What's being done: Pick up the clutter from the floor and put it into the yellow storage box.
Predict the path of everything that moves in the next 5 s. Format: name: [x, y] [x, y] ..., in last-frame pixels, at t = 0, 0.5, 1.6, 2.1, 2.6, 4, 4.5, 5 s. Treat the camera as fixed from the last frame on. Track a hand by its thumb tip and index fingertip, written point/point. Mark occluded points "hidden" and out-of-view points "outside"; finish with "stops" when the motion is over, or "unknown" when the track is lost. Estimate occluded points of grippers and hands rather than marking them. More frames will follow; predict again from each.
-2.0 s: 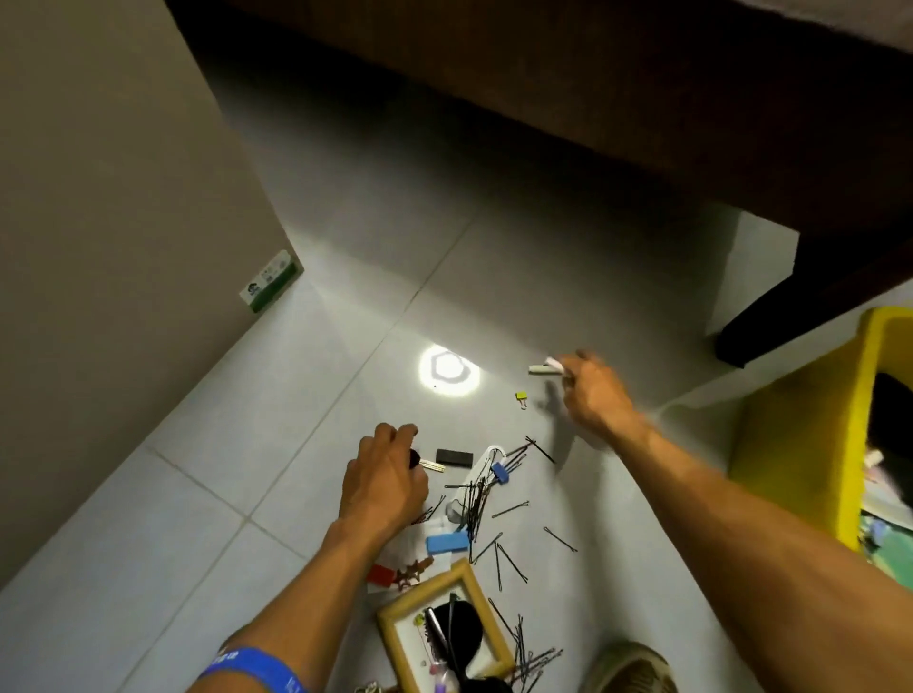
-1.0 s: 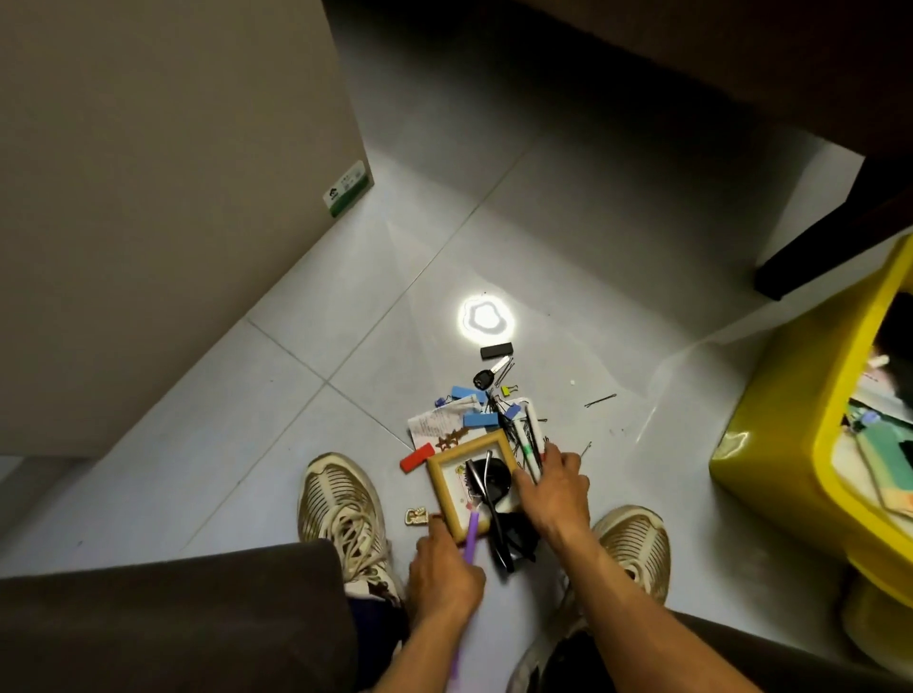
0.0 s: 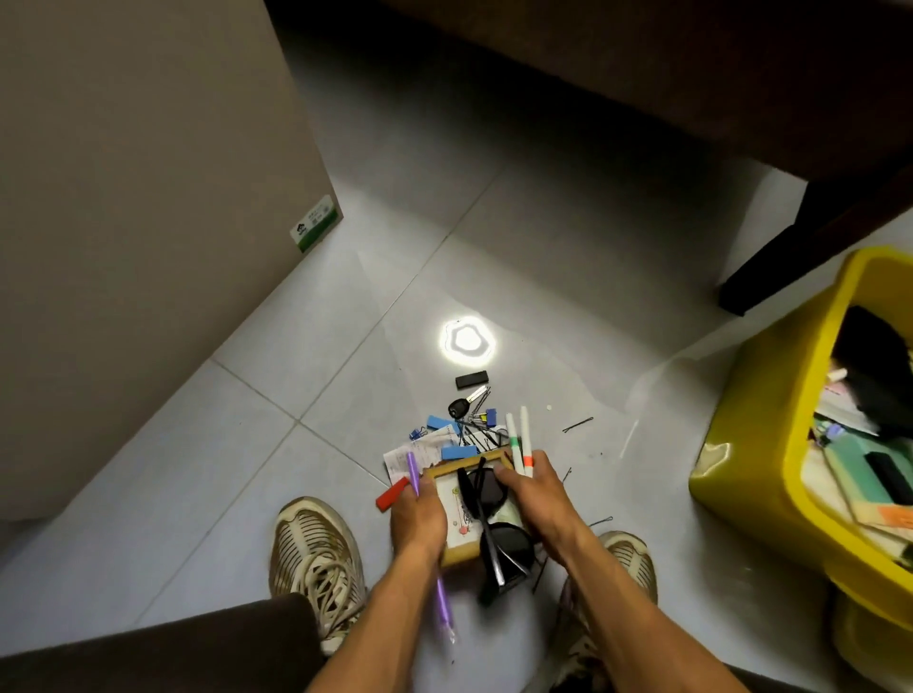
wooden picture frame: [471, 507] [712, 440] outside stops
black sunglasses: [494, 529] [730, 472] outside stops
purple wrapped straw: [431, 546] [639, 452] [827, 399] stops
white marker with orange band: [526, 443] [833, 415] outside stops
white marker with green band: [514, 443] [796, 406] [847, 359] stops
white paper receipt: [417, 456] [417, 456] [433, 446] [417, 455] [467, 457] [487, 446] [639, 384] outside
light blue block: [459, 451] [459, 451] [459, 451] [459, 451] [459, 451] [509, 456] [669, 404] [855, 451]
light blue block: [441, 424] [441, 424] [441, 424] [441, 424] [441, 424] hidden hidden [900, 421]
bunch of black hairpins: [481, 434] [481, 434] [481, 434] [481, 434] [481, 434] [503, 433] [506, 481] [506, 481]
brown ship-wheel ornament: [431, 473] [431, 473] hidden [425, 474] [836, 450] stops
left hand: [420, 473]/[438, 493] [701, 384]/[722, 405] [434, 461]/[420, 442] [455, 487]/[445, 463] [449, 473]/[427, 437] [482, 449]/[489, 445] [670, 393]/[684, 398] outside
right hand: [497, 461]/[508, 462] [810, 438]/[799, 434] [531, 510]/[534, 510] [547, 510]/[563, 495] [543, 459]/[566, 439] [498, 454]/[496, 449] [671, 403]/[663, 390] outside

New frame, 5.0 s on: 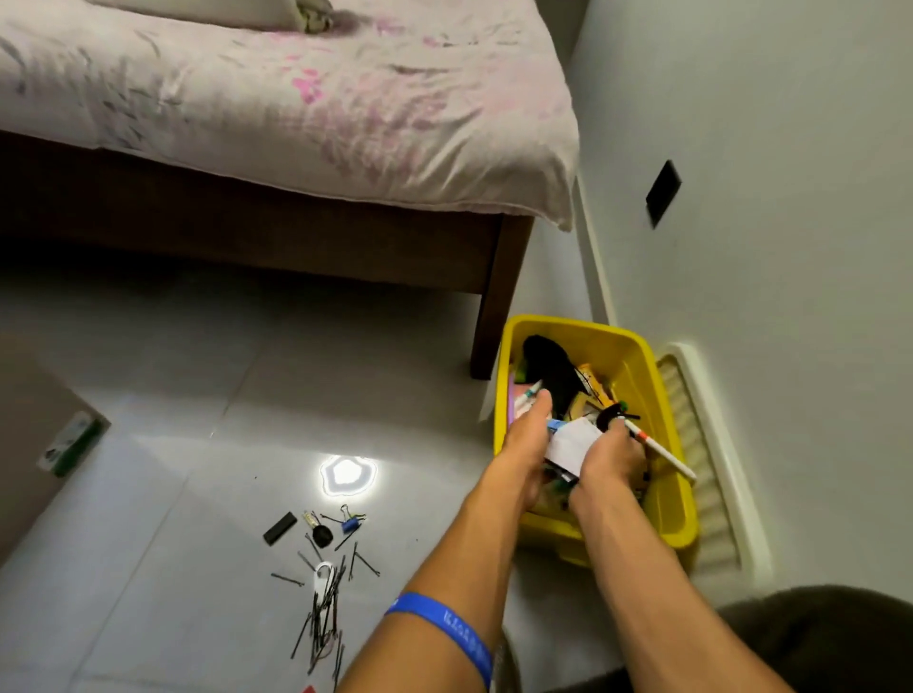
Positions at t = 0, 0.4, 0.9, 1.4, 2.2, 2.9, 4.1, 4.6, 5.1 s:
white paper receipt: [573, 446] [545, 440] [541, 444] [552, 426] [598, 401] stops
light blue block: [542, 455] [630, 440] stops
light blue block: [555, 424] [526, 415] stops
red block: outside outside outside outside outside outside [272, 643] [306, 605] [331, 587]
green block: outside outside outside outside outside outside outside [333, 602] [341, 562]
flat metal bottle opener: [324, 590] [324, 590] [324, 590] [324, 590] [324, 590] [324, 590] [324, 590] [324, 590] [330, 571]
bunch of black hairpins: [322, 619] [322, 619] [322, 619] [322, 619] hidden hidden [313, 604] [309, 586] [324, 585]
left hand: [549, 395]/[571, 423] [443, 429]/[459, 441] [441, 439]/[451, 445] [466, 447]/[476, 452] [358, 515]/[366, 521] [354, 516]/[364, 523] [298, 655]/[308, 647] [308, 629]/[303, 610] [317, 587]/[303, 569]
right hand: [607, 420]/[600, 427] [557, 429]/[560, 421] [528, 449]/[532, 431] [543, 463]/[564, 429] [462, 588]/[476, 586] [447, 484]/[457, 484] [366, 609]/[353, 611] [334, 655]/[322, 648] [338, 580]/[354, 551]

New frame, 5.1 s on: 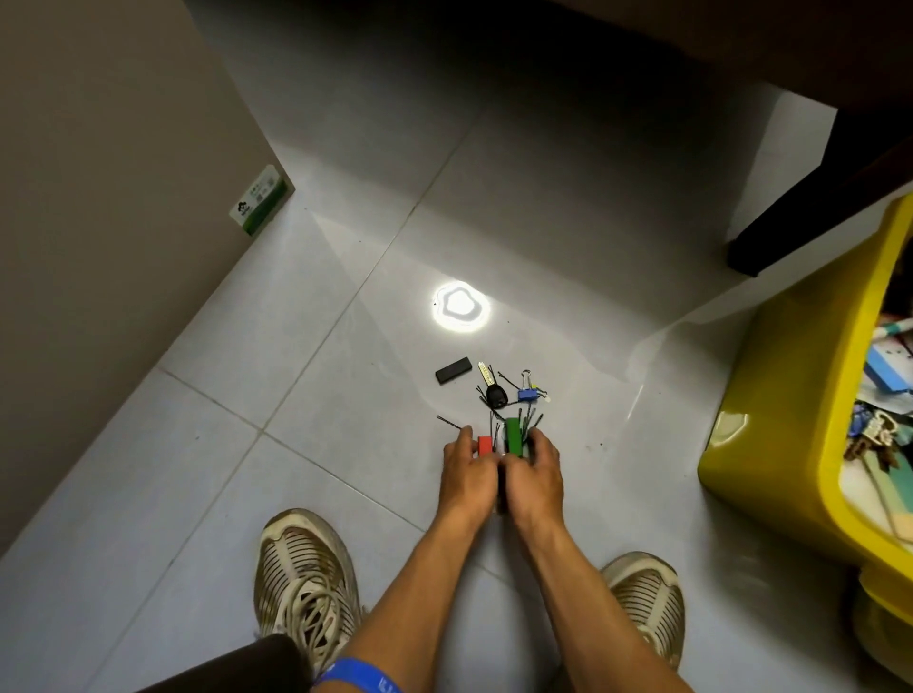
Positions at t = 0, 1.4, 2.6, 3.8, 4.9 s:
red block: [485, 446] [569, 458] [896, 401] stops
green block: [514, 436] [464, 414] stops
flat metal bottle opener: [499, 439] hidden [493, 452] [474, 474] [468, 435]
bunch of black hairpins: [501, 460] [607, 463] [494, 457] [454, 468] [453, 446]
left hand: [486, 452]/[469, 423] [595, 429]/[616, 440] [508, 469]/[477, 464] [448, 474]/[459, 462] [395, 441]/[415, 475]
right hand: [510, 455]/[528, 428] [605, 433]/[586, 430] [542, 488]/[548, 486] [563, 497]/[559, 510] [436, 455]/[481, 442]

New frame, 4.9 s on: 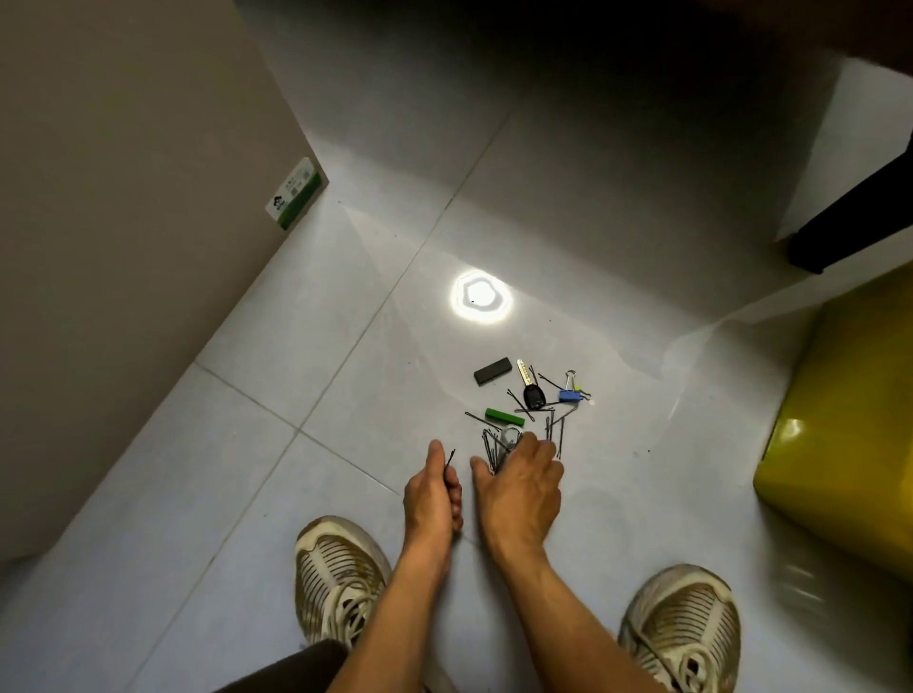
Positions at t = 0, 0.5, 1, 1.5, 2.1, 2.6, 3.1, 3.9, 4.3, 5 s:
blue binder clip: [569, 396] [569, 396] [569, 396] [569, 396] [569, 396] [569, 396] [539, 437] [505, 465] [500, 461] [500, 469]
flat metal bottle opener: [509, 439] [487, 437] [551, 493] outside outside stops
bunch of black hairpins: [495, 450] [489, 439] [577, 439] outside hidden hidden hidden hidden hidden hidden
left hand: [436, 444]/[457, 480] [435, 444]/[451, 480] [486, 425]/[509, 455] outside [619, 453]/[616, 436] [499, 503]/[477, 455] [492, 432]/[491, 420] [465, 463]/[463, 439] [490, 449]/[481, 436] [487, 474]/[485, 466]
right hand: [476, 459]/[523, 446] [486, 445]/[504, 430] [553, 442]/[551, 436] outside [731, 455]/[726, 433] [546, 467]/[566, 436] [526, 440]/[526, 421] [507, 473]/[516, 458] [525, 475]/[517, 464] [529, 475]/[526, 469]

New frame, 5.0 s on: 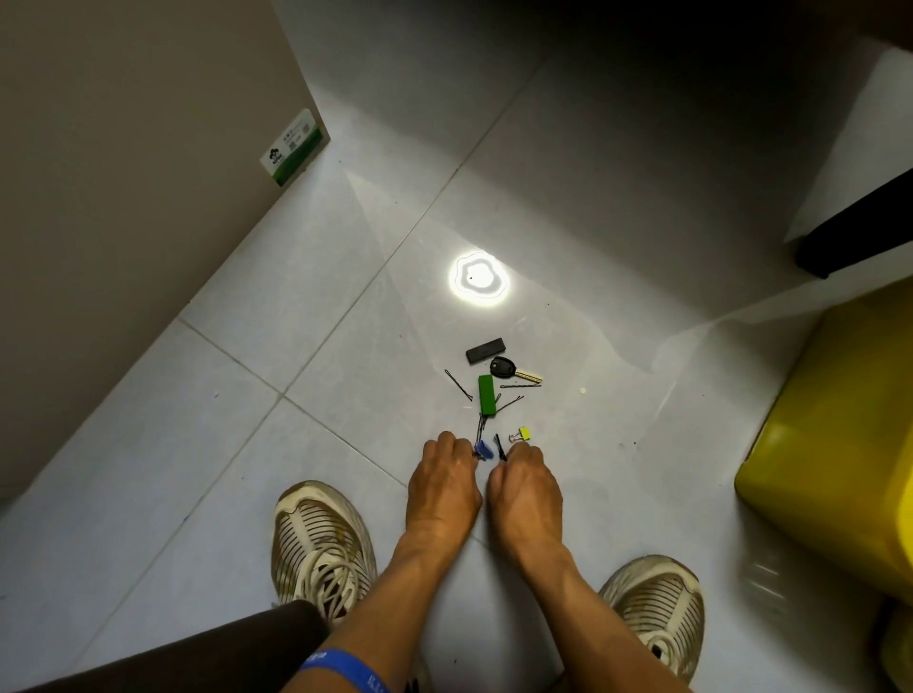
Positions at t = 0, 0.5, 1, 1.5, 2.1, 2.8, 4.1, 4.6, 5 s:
blue binder clip: [484, 450] [634, 406] hidden hidden hidden hidden hidden hidden hidden
small yellow binder clip: [524, 433] [524, 433] [524, 433] [524, 433] [511, 457] hidden hidden hidden hidden
left hand: [470, 453]/[469, 446] [642, 422]/[652, 428] [800, 449]/[777, 410] [453, 483]/[435, 478] [458, 476]/[455, 466] [448, 452]/[457, 462] [482, 450]/[457, 432] [465, 431]/[463, 432] [462, 439]/[453, 443]
right hand: [512, 458]/[510, 452] [744, 462]/[746, 464] outside [522, 454]/[533, 454] [509, 460]/[517, 454] [501, 465]/[503, 459] [529, 441]/[515, 442] [513, 462]/[510, 466] [515, 462]/[520, 476]

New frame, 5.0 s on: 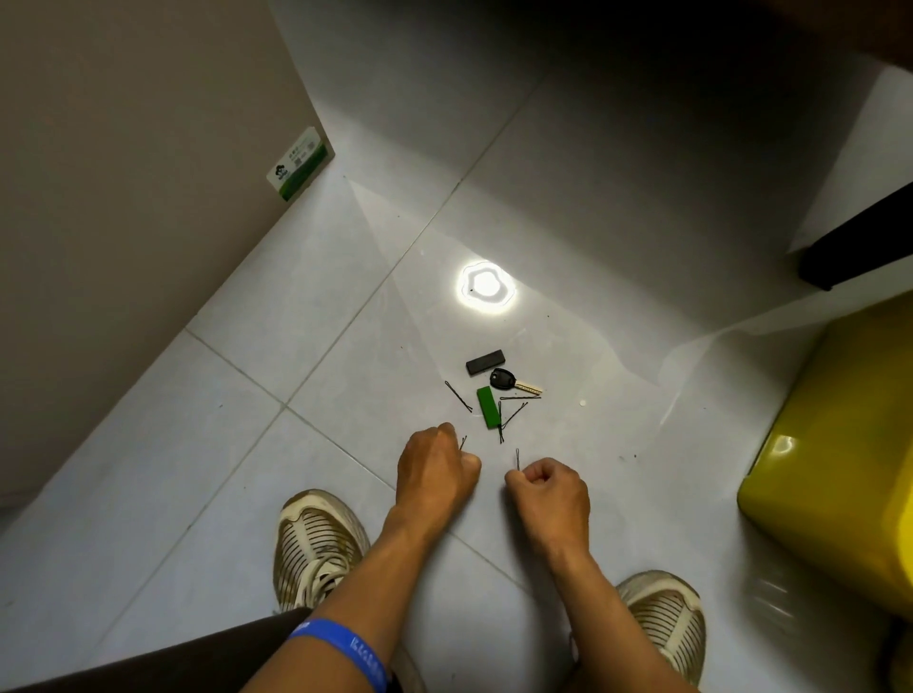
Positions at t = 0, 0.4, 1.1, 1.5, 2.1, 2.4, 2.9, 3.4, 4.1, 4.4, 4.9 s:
green block: [488, 407] [488, 407] [488, 407] [488, 407] [437, 410] [429, 415] [442, 407] [448, 428] [440, 418] [440, 432] [443, 441]
black block: [485, 363] [485, 363] [485, 363] [485, 363] [485, 363] [485, 363] [485, 363] [485, 363] [485, 363] [504, 381] [498, 447]
black-headed key: [509, 380] [509, 380] [509, 380] [509, 380] [509, 380] [509, 380] [509, 380] [495, 404] [426, 386] [436, 397] [441, 405]
small yellow binder clip: hidden hidden [409, 467] [417, 446] [422, 432] [424, 424] [428, 412] [435, 432] hidden hidden hidden
left hand: [461, 451]/[452, 454] [452, 447]/[476, 446] [408, 427]/[429, 439] [411, 409]/[438, 418] [404, 392]/[431, 398] [420, 411]/[425, 396] [415, 380]/[444, 385] [432, 397]/[455, 405] [422, 388]/[448, 392] [433, 401]/[452, 403] [437, 409]/[455, 413]
right hand: [513, 475]/[518, 488] [467, 452]/[464, 466] [449, 460]/[451, 470] [437, 436]/[449, 446] [454, 397]/[461, 406] [468, 405]/[472, 409] [494, 408]/[508, 368] [517, 413]/[515, 412] [498, 364]/[493, 338] [504, 391]/[514, 387] [528, 452]/[522, 449]

